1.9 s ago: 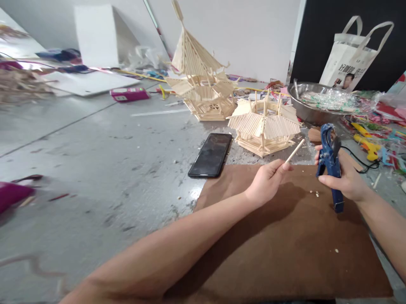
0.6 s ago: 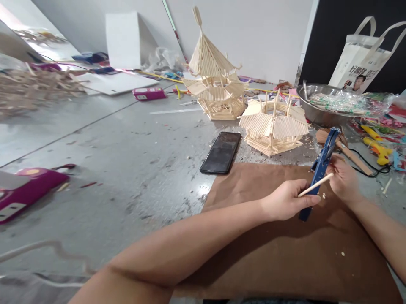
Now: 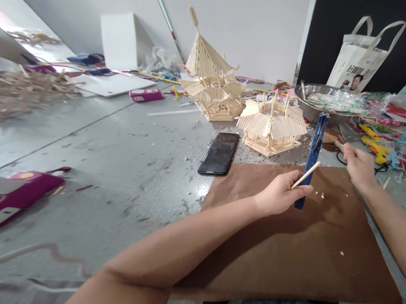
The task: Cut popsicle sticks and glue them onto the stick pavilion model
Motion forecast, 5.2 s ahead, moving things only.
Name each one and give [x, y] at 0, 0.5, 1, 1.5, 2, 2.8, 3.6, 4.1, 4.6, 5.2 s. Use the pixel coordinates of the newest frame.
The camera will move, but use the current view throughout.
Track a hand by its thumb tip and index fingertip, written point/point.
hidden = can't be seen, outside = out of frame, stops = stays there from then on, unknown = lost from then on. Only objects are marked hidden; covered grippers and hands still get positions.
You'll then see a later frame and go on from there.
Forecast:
blue ratchet cutter: [313, 157] [326, 166] [346, 158] [315, 170] [311, 174] [310, 175] [329, 167] [322, 172] [311, 177] [312, 179]
long wooden stick: [304, 177] [317, 196] [294, 155] [296, 158] [296, 160] [297, 161] [273, 130] [279, 139] [298, 163] [297, 163]
left hand: [313, 190]/[301, 192] [317, 204]/[308, 202] [295, 163]/[295, 175] [297, 162]/[297, 171] [297, 165]/[295, 174] [296, 165]/[301, 172] [275, 138]/[276, 140] [279, 142]/[284, 148] [298, 166]/[295, 174] [298, 166]/[292, 177]
right hand: [342, 149]/[339, 156] [311, 190]/[316, 153] [326, 171]/[329, 147] [313, 181]/[310, 158] [311, 186]/[304, 168] [312, 187]/[305, 173] [320, 173]/[319, 161] [314, 177]/[316, 160] [307, 188]/[306, 169] [307, 189]/[304, 173]

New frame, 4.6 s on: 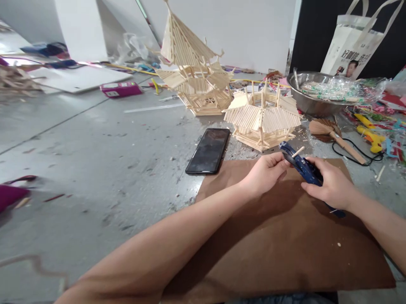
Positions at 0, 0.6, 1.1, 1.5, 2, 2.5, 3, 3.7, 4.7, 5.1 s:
left hand: [293, 161]/[290, 169] [292, 161]/[287, 172] [292, 162]/[285, 176] [291, 163]/[286, 175] [291, 162]/[292, 169] [295, 164]/[291, 173] [293, 163]/[290, 171] [290, 163]/[290, 167] [291, 164]/[290, 168] [297, 166]/[292, 174]
right hand: [303, 183]/[302, 162] [303, 184]/[300, 166] [312, 185]/[298, 172] [311, 185]/[302, 172] [309, 185]/[302, 167] [311, 185]/[303, 170] [309, 184]/[303, 166] stops

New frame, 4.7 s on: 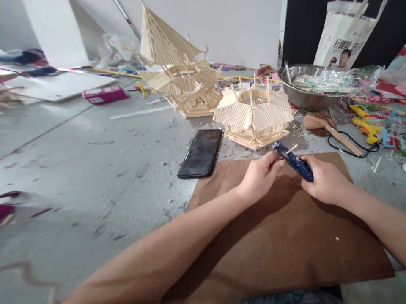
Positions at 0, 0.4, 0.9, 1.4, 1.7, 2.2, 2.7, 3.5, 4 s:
blue ratchet cutter: [298, 165] [299, 166] [298, 166] [300, 160] [301, 164] [301, 166] [301, 167] [300, 164] [305, 159]
left hand: [284, 161]/[284, 165] [289, 163]/[285, 171] [288, 162]/[284, 170] [286, 158]/[284, 165] [290, 165]/[282, 171] [287, 167]/[283, 175] [286, 170]/[284, 176] [290, 160]/[286, 168] [285, 161]/[284, 169]
right hand: [305, 179]/[297, 162] [306, 180]/[298, 163] [305, 181]/[298, 166] [305, 177]/[296, 155] [307, 180]/[297, 159] [308, 180]/[297, 161] [308, 180]/[297, 164] [307, 179]/[297, 161] [301, 166]/[304, 146]

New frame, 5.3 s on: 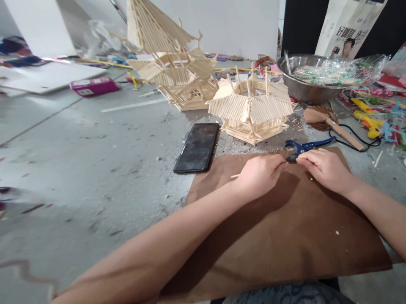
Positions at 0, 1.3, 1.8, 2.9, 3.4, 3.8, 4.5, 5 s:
long wooden stick: [273, 165] [257, 172] stops
short wooden stick piece: hidden [279, 149] [253, 120] [243, 110] [250, 111] [248, 110] stops
left hand: [283, 165]/[283, 173] [285, 151]/[283, 157] [250, 126]/[256, 128] [236, 109]/[242, 117] [249, 113]/[247, 113] [248, 114]/[245, 116] [244, 116]/[247, 117] [244, 116]/[246, 117]
right hand: [298, 162]/[298, 166] [300, 165]/[305, 143] [302, 163]/[307, 148] [248, 116]/[242, 118] [247, 116]/[245, 116] [294, 129]/[289, 128] [299, 135]/[294, 137] [297, 140]/[292, 140]

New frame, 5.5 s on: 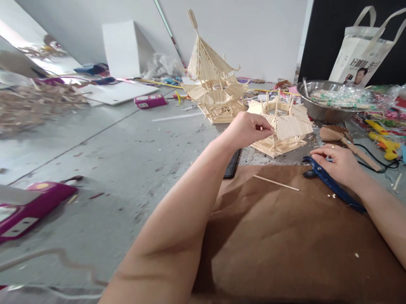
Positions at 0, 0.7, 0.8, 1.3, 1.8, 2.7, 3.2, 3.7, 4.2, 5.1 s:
blue ratchet cutter: [327, 179] [327, 179] [327, 179] [327, 179] [333, 181] [322, 164] [314, 167] [315, 167] [315, 167] [321, 161]
short wooden stick piece: [273, 130] [274, 129] [276, 126] [313, 153] [306, 157] [298, 163] [292, 164] [292, 164] [292, 164] [298, 164]
left hand: [271, 133]/[272, 133] [272, 130]/[272, 132] [276, 128]/[275, 130] [314, 154]/[312, 156] [307, 166]/[300, 170] [296, 166]/[298, 172] [293, 168]/[297, 174] [289, 168]/[296, 173] [290, 169]/[292, 177] [299, 167]/[295, 171]
right hand: [314, 156]/[310, 157] [314, 156]/[309, 157] [314, 155]/[309, 156] [312, 158]/[306, 160] [314, 165]/[317, 165] [324, 176]/[319, 156] [319, 180]/[314, 161] [319, 180]/[312, 161] [320, 182]/[312, 164] [327, 173]/[323, 155]

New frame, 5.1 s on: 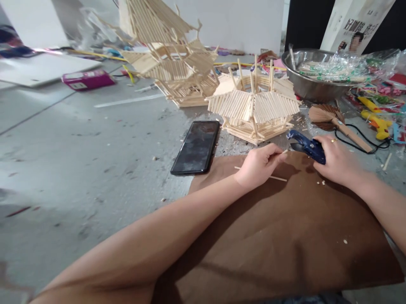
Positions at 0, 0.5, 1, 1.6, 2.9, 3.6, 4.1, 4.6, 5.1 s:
blue ratchet cutter: [310, 148] [309, 152] [310, 150] [310, 150] [344, 123] [331, 152] [371, 130] [312, 155] [307, 159]
long wooden stick: [270, 177] [270, 177] [280, 180] [292, 170] [287, 150] [292, 156] [285, 154] [288, 154] [290, 159]
short wooden stick piece: [284, 152] [285, 169] [287, 167] [291, 164] [284, 147] [290, 152] [286, 151] [287, 153] [288, 157]
left hand: [285, 156]/[281, 160] [281, 169]/[281, 173] [282, 181]/[277, 180] [293, 168]/[288, 175] [284, 151]/[283, 157] [291, 155]/[290, 162] [285, 155]/[284, 161] [284, 157]/[283, 163] [285, 163]/[284, 165]
right hand: [316, 159]/[312, 140] [307, 161]/[312, 141] [306, 160]/[312, 141] [299, 172]/[295, 170] [332, 139]/[335, 135] [319, 167]/[297, 148] [344, 144]/[329, 125] [310, 164]/[307, 149] [311, 169]/[305, 155]

